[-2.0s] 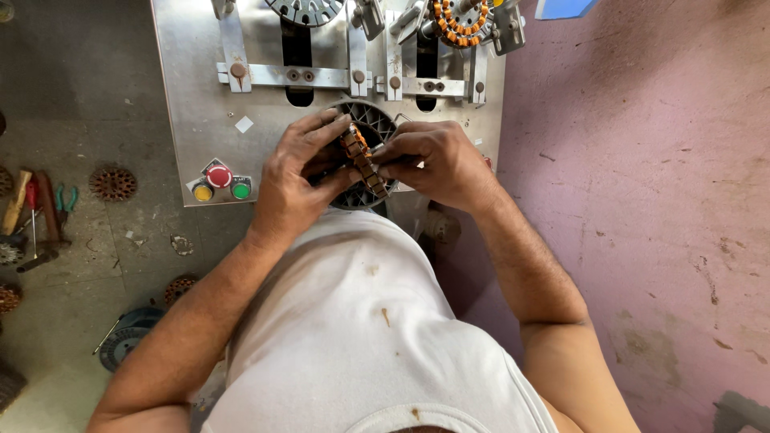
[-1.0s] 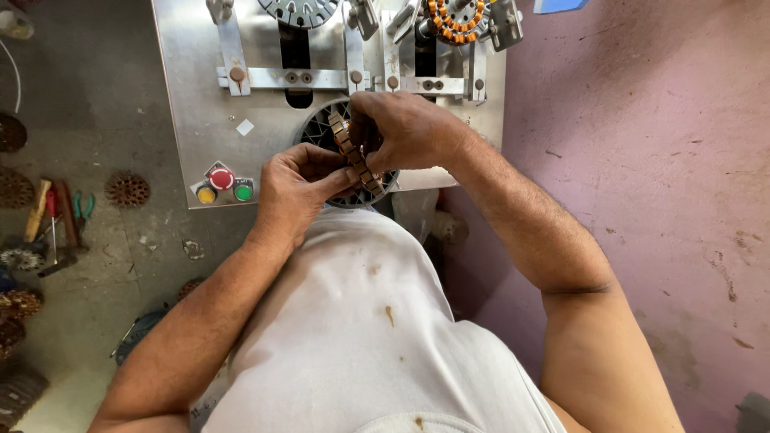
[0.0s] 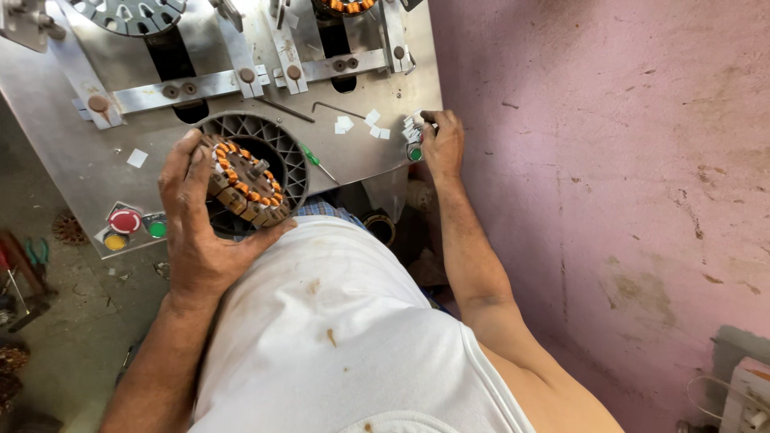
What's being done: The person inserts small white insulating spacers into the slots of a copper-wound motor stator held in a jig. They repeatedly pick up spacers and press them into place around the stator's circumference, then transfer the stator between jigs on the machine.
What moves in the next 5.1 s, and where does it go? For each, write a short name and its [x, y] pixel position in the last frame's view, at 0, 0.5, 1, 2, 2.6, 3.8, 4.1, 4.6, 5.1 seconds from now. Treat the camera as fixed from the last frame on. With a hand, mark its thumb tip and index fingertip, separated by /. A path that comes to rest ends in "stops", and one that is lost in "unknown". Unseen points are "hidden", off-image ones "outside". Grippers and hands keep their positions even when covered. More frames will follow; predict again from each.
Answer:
copper-wound stator with shaft: [244, 183] [256, 182] [236, 189] [235, 188] [252, 202] [254, 191] [252, 191] [253, 193] [248, 189]
small white insulating spacer: hidden hidden hidden [276, 270] [303, 212] [285, 194] [277, 198] [275, 195] [274, 192]
left hand: [297, 229]/[209, 154] [268, 226]/[229, 151] [255, 220]/[217, 162] [273, 279]/[263, 273] [258, 234]/[211, 178] [273, 217]/[237, 152] [261, 213]/[236, 150] [263, 213]/[235, 153] [253, 211]/[206, 153]
right hand: [423, 125]/[423, 115] [408, 126]/[421, 116] [410, 110]/[416, 108] [287, 273]/[287, 262] [312, 223]/[312, 207] [298, 200]/[296, 198] [290, 210]/[283, 201] [292, 205]/[293, 194] [284, 195]/[279, 180]

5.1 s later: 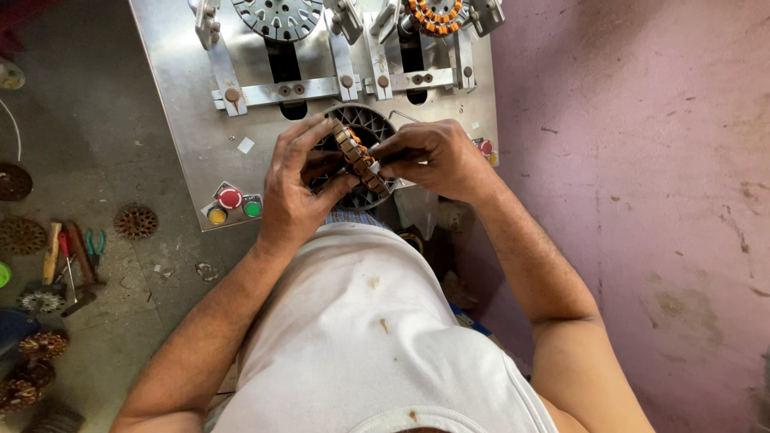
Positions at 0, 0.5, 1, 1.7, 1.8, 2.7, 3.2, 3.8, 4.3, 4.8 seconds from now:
copper-wound stator with shaft: [360, 159] [344, 155] [347, 157] [345, 153] [347, 150] [365, 149] [367, 158] [373, 149] [380, 141] [376, 139]
left hand: [357, 180]/[331, 127] [345, 179]/[339, 170] [343, 178]/[338, 172] [339, 169]/[339, 165] [339, 169]/[338, 163] [399, 192]/[338, 101] [394, 201]/[353, 126] [383, 192]/[347, 129] [378, 171]/[359, 109] [376, 168]/[359, 112]
right hand: [383, 170]/[380, 157] [366, 169]/[367, 160] [365, 164]/[365, 157] [365, 157]/[354, 131] [372, 154]/[364, 134] [425, 186]/[423, 174] [452, 172]/[449, 164] [475, 142]/[476, 136] [460, 145]/[472, 138] [464, 128]/[464, 121]

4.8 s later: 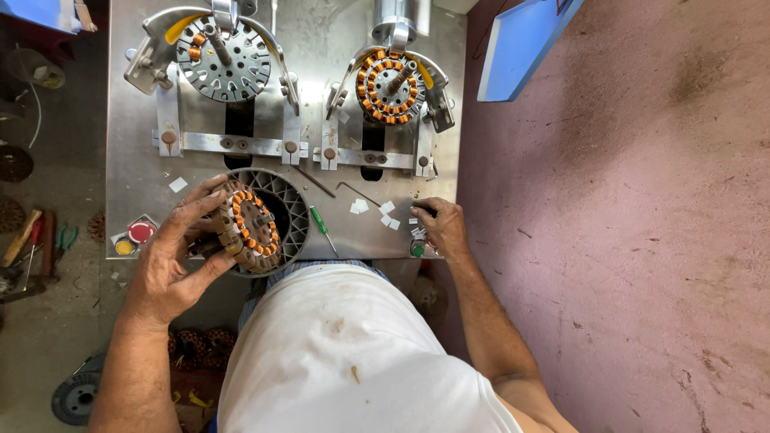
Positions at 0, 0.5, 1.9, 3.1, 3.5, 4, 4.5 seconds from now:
copper-wound stator with shaft: [249, 226] [216, 242] [216, 242] [220, 237] [222, 238] [214, 241] [210, 240]
small white insulating spacer: [415, 210] [358, 243] [273, 280] [251, 249] stops
left hand: [241, 257]/[224, 198] [296, 291]/[283, 272] [208, 283]/[172, 236] [235, 263]/[208, 220] [234, 264]/[212, 220] [225, 260]/[209, 222] [226, 259]/[211, 220]
right hand: [411, 208]/[415, 201] [369, 248]/[372, 222] [282, 290]/[281, 275] [259, 256]/[260, 251] [259, 259]/[260, 257] [260, 262]/[252, 258] [255, 260]/[256, 252]

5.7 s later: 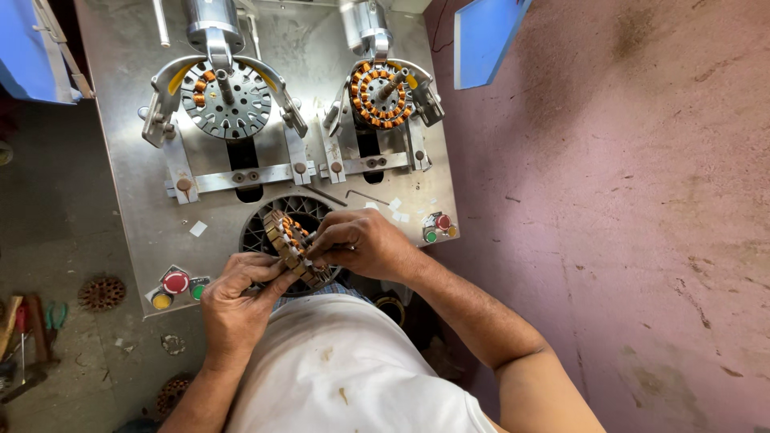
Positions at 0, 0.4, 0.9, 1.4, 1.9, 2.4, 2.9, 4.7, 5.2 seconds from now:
copper-wound stator with shaft: [292, 247] [284, 248] [292, 246] [316, 224] [316, 224] [308, 230] [311, 227] [334, 218] [334, 218]
left hand: [294, 276]/[284, 270] [288, 275]/[277, 270] [296, 266]/[286, 261] [274, 243]/[267, 231] [210, 277]/[204, 274] [221, 275]/[229, 274] [224, 269]/[250, 277] unknown
right hand: [317, 262]/[312, 253] [315, 262]/[310, 258] [316, 253]/[308, 223] [428, 234]/[432, 222] [431, 229]/[435, 224] [435, 227]/[438, 222] [436, 219]/[439, 214] [418, 92]/[436, 71] [416, 85]/[426, 71]

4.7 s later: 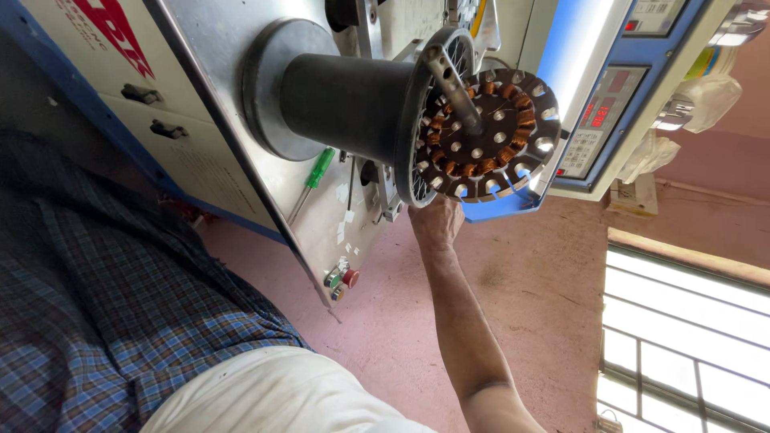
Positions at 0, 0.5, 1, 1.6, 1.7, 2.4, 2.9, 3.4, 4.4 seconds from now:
right hand: [408, 186]/[429, 184] [425, 183]/[438, 181] [405, 190]/[421, 181] [373, 229]/[397, 200] [369, 251]/[389, 224] [350, 278]/[356, 258] [348, 267]/[348, 258] [346, 262]/[347, 254] [341, 262]/[342, 252]

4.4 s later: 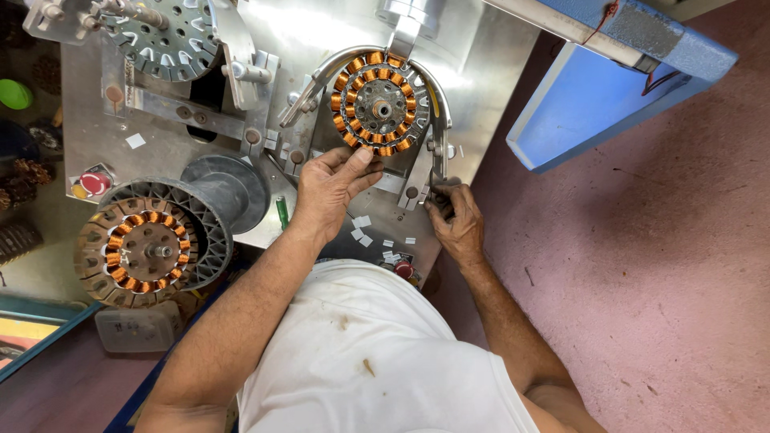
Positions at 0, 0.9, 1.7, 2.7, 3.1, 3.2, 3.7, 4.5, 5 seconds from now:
left hand: [365, 152]/[371, 153] [382, 154]/[386, 152] [400, 152]/[402, 148] [382, 199]/[385, 185] [322, 266]/[326, 245] [306, 281]/[310, 257] [221, 351]/[225, 324] [104, 335]/[114, 315] [116, 325]/[124, 304]
right hand: [426, 204]/[438, 191] [426, 207]/[438, 190] [426, 208]/[438, 191] [426, 216]/[438, 199] [420, 229]/[431, 211] [417, 232]/[428, 215] [384, 254]/[395, 251] [320, 293]/[328, 290] [344, 282]/[355, 279]

